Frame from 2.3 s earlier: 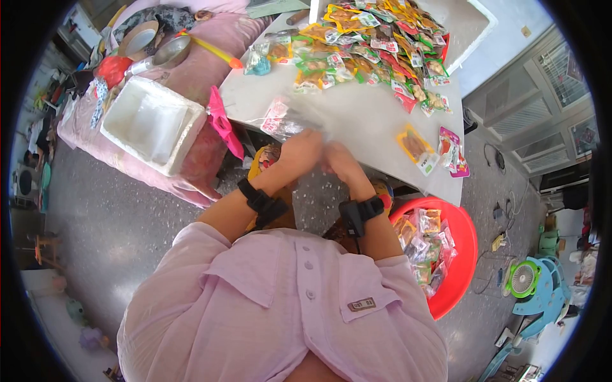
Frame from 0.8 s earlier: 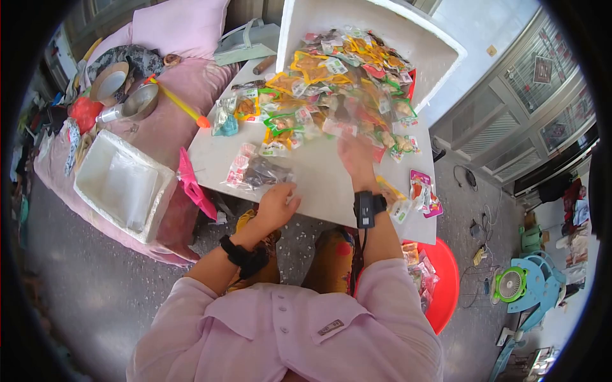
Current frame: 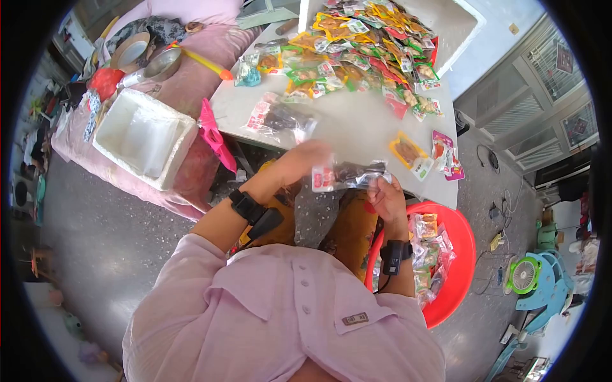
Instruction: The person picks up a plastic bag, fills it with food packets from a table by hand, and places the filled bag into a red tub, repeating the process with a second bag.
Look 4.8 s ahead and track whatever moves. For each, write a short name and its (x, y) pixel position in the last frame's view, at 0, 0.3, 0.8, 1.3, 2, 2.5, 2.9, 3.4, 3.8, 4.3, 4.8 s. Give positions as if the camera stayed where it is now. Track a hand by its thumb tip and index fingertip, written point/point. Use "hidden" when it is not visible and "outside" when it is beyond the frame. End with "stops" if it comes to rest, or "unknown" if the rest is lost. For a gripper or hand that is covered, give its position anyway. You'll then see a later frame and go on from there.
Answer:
clear plastic bag of dark food packets: (282, 119) (281, 118) (281, 118) (281, 120) (276, 122) (270, 120) (267, 122) (269, 121) (271, 126) (284, 131) (291, 200)
dark food packet with red and white label: (350, 176) (359, 157) (346, 152) (339, 159) (304, 133) (279, 123) hidden hidden hidden hidden hidden
left hand: (325, 158)/(331, 151) (314, 143)/(311, 130) (300, 145)/(299, 141) (305, 143)/(302, 142) (300, 146)/(298, 144) (292, 143)/(292, 141) (287, 146)/(286, 144) (291, 150)/(293, 145) (283, 168)/(285, 153) (275, 149)/(279, 143) (291, 167)/(295, 164)
right hand: (382, 177)/(380, 175) (384, 174)/(384, 173) (371, 169)/(369, 169) (368, 172)/(365, 173) (321, 147)/(318, 145) (304, 143)/(300, 148) (297, 155)/(295, 161) (291, 138)/(289, 134) (325, 154)/(322, 152) (306, 157)/(317, 130) (328, 193)/(332, 183)

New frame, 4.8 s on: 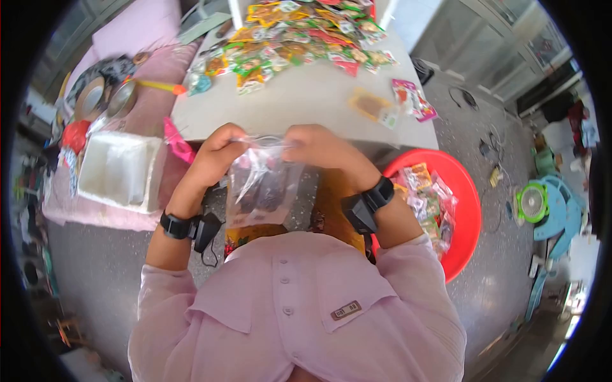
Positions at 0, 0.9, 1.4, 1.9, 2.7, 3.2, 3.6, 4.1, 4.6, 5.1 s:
clear plastic bag of dark food packets: (262, 181) (319, 209) (407, 198) (438, 224) hidden hidden hidden hidden hidden hidden
clear plastic bag with yellow food packet: (375, 108) (375, 108) (375, 108) (375, 108) (375, 108) (353, 102) (279, 113) (279, 107) (273, 109) (261, 106)
yellow food packet: (251, 82) (251, 82) (251, 82) (251, 82) (251, 82) (251, 82) (251, 82) (264, 87) (324, 101) (341, 118)
left hand: (245, 146)/(247, 141) (319, 184)/(316, 181) (310, 160)/(314, 152) (272, 159)/(273, 156) (273, 164)/(274, 160) (274, 155)/(275, 147) (246, 106)/(244, 93) (276, 95)/(276, 90) (286, 134)/(282, 117) (294, 131)/(286, 124)
right hand: (287, 158)/(290, 149) (340, 202)/(337, 197) (434, 208)/(430, 207) (454, 235)/(454, 236) (425, 162)/(426, 160) (346, 124)/(352, 109) (279, 130)/(278, 112) (303, 101)/(302, 99) (332, 112)/(331, 101) (356, 124)/(352, 115)

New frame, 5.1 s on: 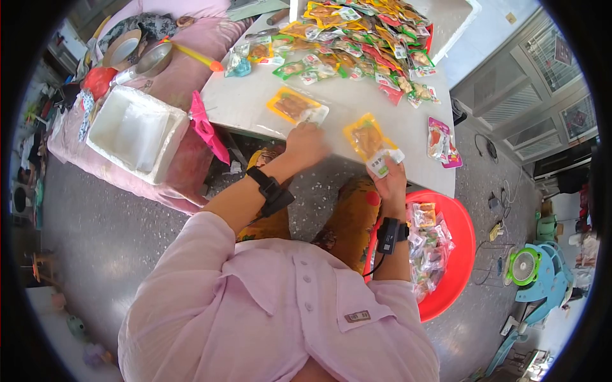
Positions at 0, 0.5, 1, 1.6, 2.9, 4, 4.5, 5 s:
clear plastic bag with yellow food packet: (297, 109) (299, 110) (298, 110) (304, 112) (307, 126) (298, 117) stops
yellow food packet: (372, 144) (375, 146) (362, 144) (319, 122) hidden hidden hidden hidden
yellow food packet: hidden hidden hidden hidden (332, 54) (378, 138) (367, 157) (349, 155)
left hand: (326, 146)/(319, 136) (329, 141)/(325, 138) (327, 133)/(324, 136) (337, 136)/(334, 135) (328, 67)/(332, 63) (339, 140)/(338, 123) (327, 148)/(324, 134) (327, 133)/(322, 135)
right hand: (387, 156)/(386, 146) (389, 158)/(389, 148) (379, 155)/(377, 145) (344, 129)/(339, 123) (365, 127)/(366, 124) (391, 144)/(389, 138) (389, 162)/(383, 157) (372, 156)/(358, 149)

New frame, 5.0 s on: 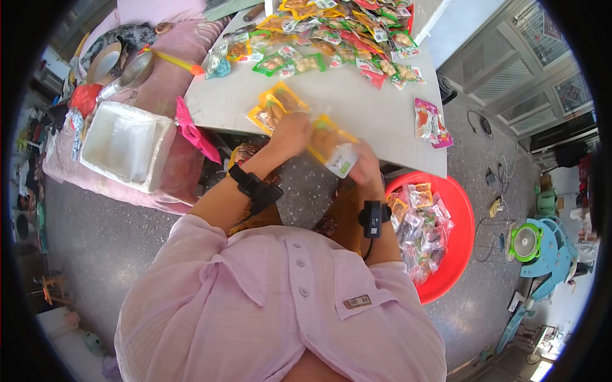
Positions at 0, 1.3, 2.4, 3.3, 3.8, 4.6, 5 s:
clear plastic bag with yellow food packet: (280, 111) (277, 108) (275, 107) (279, 174) (363, 198) (429, 237) hidden
yellow food packet: (333, 145) (293, 112) hidden hidden hidden hidden hidden
left hand: (309, 125)/(305, 127) (302, 136)/(303, 129) (300, 129)/(304, 118) (284, 152)/(291, 151) (324, 177)/(331, 174) (267, 167)/(269, 159) (272, 166)/(273, 157)
right hand: (356, 144)/(341, 138) (320, 134)/(318, 136) (300, 122)/(294, 120) (318, 175)/(327, 145) (395, 214)/(394, 210) (448, 236)/(447, 237) (444, 199)/(443, 198)

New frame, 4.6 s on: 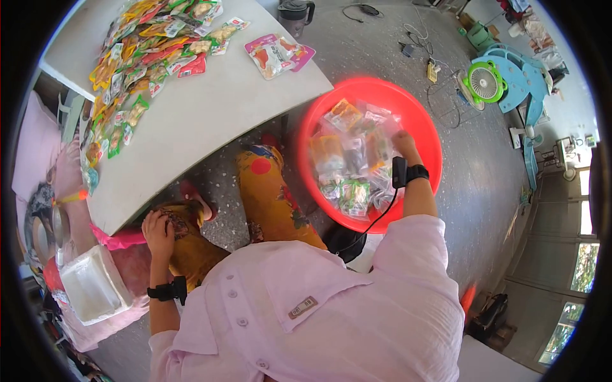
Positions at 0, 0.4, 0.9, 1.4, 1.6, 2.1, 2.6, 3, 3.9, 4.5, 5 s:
clear plastic bag: hidden hidden hidden (93, 294) (90, 293) (97, 243) (132, 220) (130, 218) (82, 217) (104, 197) (104, 195)
green food packet: (117, 138) (117, 138) (117, 138) (117, 138) (117, 138) (117, 138) (117, 138) (117, 138) (117, 138) (117, 138) (137, 130)
green food packet: (136, 114) (136, 114) (136, 114) (136, 114) (136, 114) (136, 114) (136, 114) (136, 114) (136, 114) (127, 116) (158, 114)
left hand: (168, 225)/(165, 218) (168, 222)/(163, 215) (135, 241)/(127, 236) (101, 285)/(102, 285) (94, 287)/(97, 287) (108, 242)/(113, 241) (154, 218)/(145, 211) (153, 210)/(152, 207) (107, 225)/(105, 228) (132, 191)/(130, 193) (132, 191)/(131, 193)
right hand: (392, 137)/(393, 138) (358, 106)/(357, 106) (249, 168)/(247, 160) (234, 176)/(229, 170) (231, 178)/(225, 171) (154, 206)/(155, 202) (148, 197)/(150, 202) (147, 198)/(147, 204) (128, 191)/(130, 193) (120, 136)/(118, 122) (141, 142)/(140, 127)

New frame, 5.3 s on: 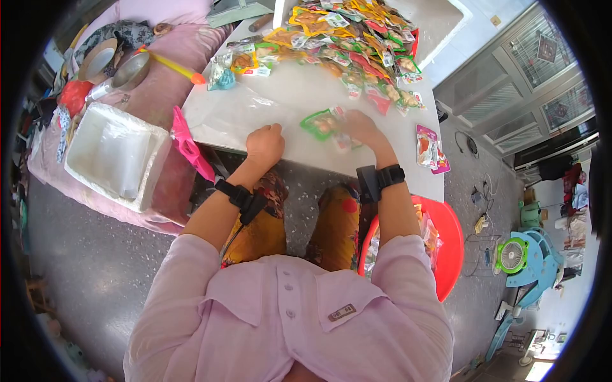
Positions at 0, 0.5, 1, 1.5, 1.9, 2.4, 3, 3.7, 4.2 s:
clear plastic bag: (245, 113) (258, 115) (256, 116) (266, 123) (266, 122) (268, 127) (276, 128) (267, 128) (281, 134)
green food packet: (323, 123) (321, 122) (321, 128) (332, 140) (334, 140) (326, 138) (295, 125) (278, 125) (287, 131)
green food packet: (348, 139) (357, 139) (370, 139) (370, 139) (370, 139) (370, 139) (370, 139) (367, 137) (354, 160)
left hand: (278, 137)/(275, 136) (291, 140)/(289, 138) (293, 141)/(290, 138) (300, 140)/(297, 140) (301, 140)/(297, 140) (302, 137)/(298, 139) (308, 144)/(304, 144) (303, 149)/(300, 148) (316, 146)/(313, 145)
right hand: (336, 128)/(341, 123) (329, 108)/(341, 94) (335, 115)/(337, 111) (360, 141)/(359, 140) (358, 141)/(359, 140) (346, 146)/(347, 147) (317, 142)/(312, 142) (355, 140)/(357, 133) (364, 162)/(361, 153)

